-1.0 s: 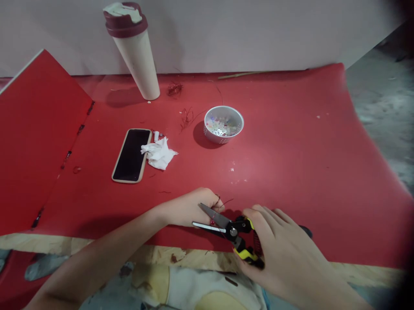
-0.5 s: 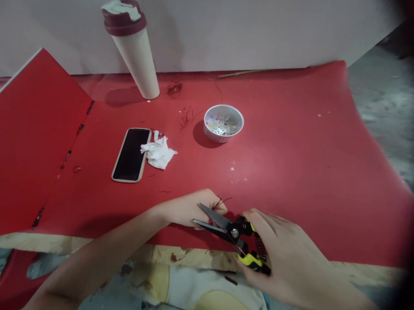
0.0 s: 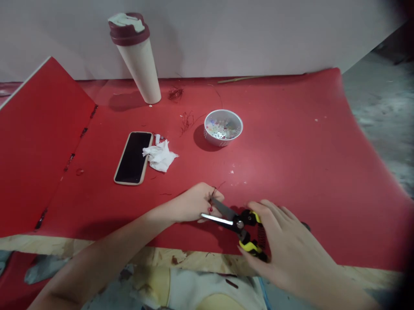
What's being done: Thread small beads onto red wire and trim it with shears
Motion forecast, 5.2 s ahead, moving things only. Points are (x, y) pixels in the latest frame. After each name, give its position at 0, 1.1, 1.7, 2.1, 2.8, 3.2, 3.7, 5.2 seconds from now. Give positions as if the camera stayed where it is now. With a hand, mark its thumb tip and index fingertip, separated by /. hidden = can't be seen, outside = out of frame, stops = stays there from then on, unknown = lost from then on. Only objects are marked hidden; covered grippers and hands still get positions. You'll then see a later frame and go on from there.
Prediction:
yellow and black shears: (251, 232) (284, 200) stops
thin red wire with beads: (212, 198) (209, 193) (210, 193) (215, 208) (232, 198) (231, 178) (231, 179) (230, 197)
left hand: (215, 213)/(205, 206) (204, 198)/(199, 199) (212, 180)/(197, 190) (213, 207)/(211, 206) (232, 203)/(225, 202) (228, 184)/(222, 194) (227, 182)/(225, 192) (231, 199)/(222, 205)
right hand: (251, 238)/(246, 209) (214, 198)/(210, 199) (213, 198)/(214, 187) (218, 207)/(213, 203) (225, 205)/(224, 196) (229, 186)/(226, 181) (237, 180)/(235, 182) (237, 201)/(235, 206)

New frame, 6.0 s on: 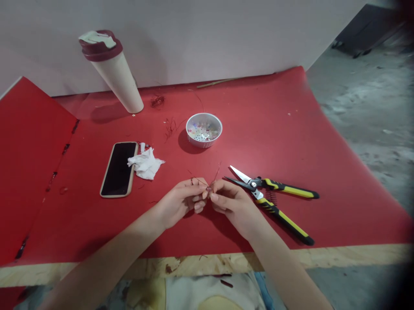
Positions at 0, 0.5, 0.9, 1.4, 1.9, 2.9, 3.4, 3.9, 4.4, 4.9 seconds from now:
thin red wire with beads: (210, 189) (208, 186) (206, 182) (205, 181) (205, 181) (205, 184) stops
left hand: (207, 187)/(202, 196) (204, 186)/(200, 195) (201, 181)/(198, 191) (201, 180)/(199, 190) (202, 180)/(200, 189) (202, 182)/(199, 191) (204, 183)/(201, 194) (203, 181)/(200, 191) (203, 182)/(199, 193) (206, 183)/(200, 192)
right hand: (211, 195)/(215, 197) (211, 187)/(216, 197) (210, 184)/(217, 191) (208, 181)/(215, 189) (209, 182)/(216, 189) (209, 186)/(212, 192) stops

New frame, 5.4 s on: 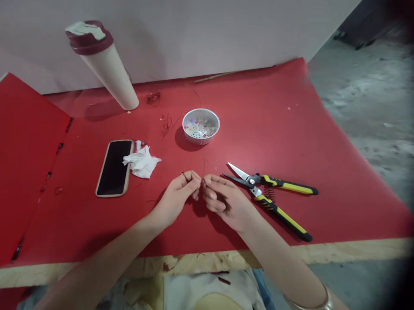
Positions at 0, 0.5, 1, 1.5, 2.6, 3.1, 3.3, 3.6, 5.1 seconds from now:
right hand: (205, 181)/(212, 188) (203, 181)/(209, 188) (201, 180)/(208, 190) (201, 179)/(207, 189) (204, 177)/(211, 190) (207, 174)/(210, 187) (206, 174)/(204, 185) (204, 177)/(207, 189) (205, 182)/(203, 189)

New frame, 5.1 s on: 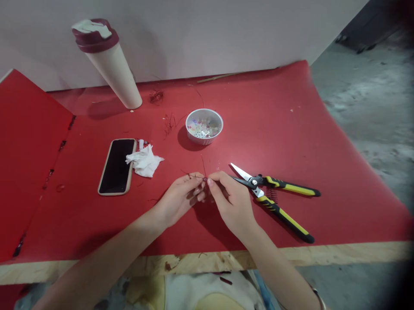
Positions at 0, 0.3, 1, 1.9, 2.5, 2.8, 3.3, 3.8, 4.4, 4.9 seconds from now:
right hand: (209, 182)/(206, 189) (209, 180)/(207, 189) (210, 180)/(208, 181) (210, 182)/(206, 183) (209, 182)/(205, 183) (212, 181)/(208, 182) (207, 182)/(205, 176) (207, 186)/(207, 173) (216, 185)/(205, 184) (218, 192)/(204, 190)

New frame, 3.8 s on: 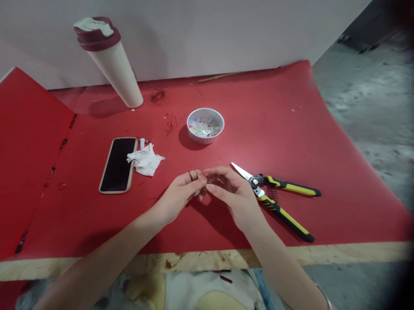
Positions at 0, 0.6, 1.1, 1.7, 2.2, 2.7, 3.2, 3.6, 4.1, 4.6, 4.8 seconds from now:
thin red wire with beads: (206, 179) (208, 182) (209, 183) stops
left hand: (207, 178)/(203, 186) (204, 183)/(206, 192) (205, 180)/(204, 193) (206, 181)/(205, 194) (208, 186)/(207, 197) (206, 184)/(206, 195) (207, 182)/(205, 195) (207, 181)/(208, 195) (207, 182)/(206, 196) (206, 182)/(205, 197) (205, 184)/(208, 196)
right hand: (207, 185)/(208, 172) (216, 184)/(206, 183) (219, 190)/(205, 189) (220, 186)/(221, 178) (216, 185)/(215, 186) (217, 186)/(213, 187) (218, 187)/(209, 190) (219, 187)/(212, 191) stops

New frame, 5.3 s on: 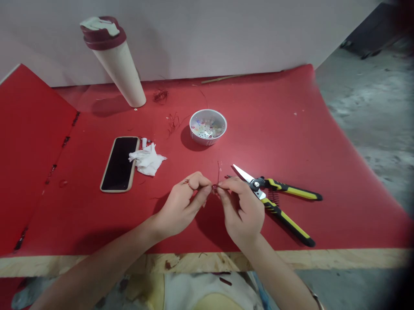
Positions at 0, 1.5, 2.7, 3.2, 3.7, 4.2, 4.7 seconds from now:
thin red wire with beads: (215, 187) (212, 184) (204, 192) (211, 182) (208, 175) (209, 179) (210, 181)
left hand: (208, 186)/(209, 197) (210, 182)/(207, 191) (209, 182)/(202, 196) (209, 180)/(207, 189) (204, 174)/(203, 183) (207, 175)/(203, 183) (208, 181)/(206, 191)
right hand: (221, 189)/(218, 189) (217, 186)/(213, 187) (214, 193)/(207, 197) (217, 184)/(215, 183) (220, 179)/(219, 178) (211, 186)/(213, 184) (216, 187)/(218, 190)

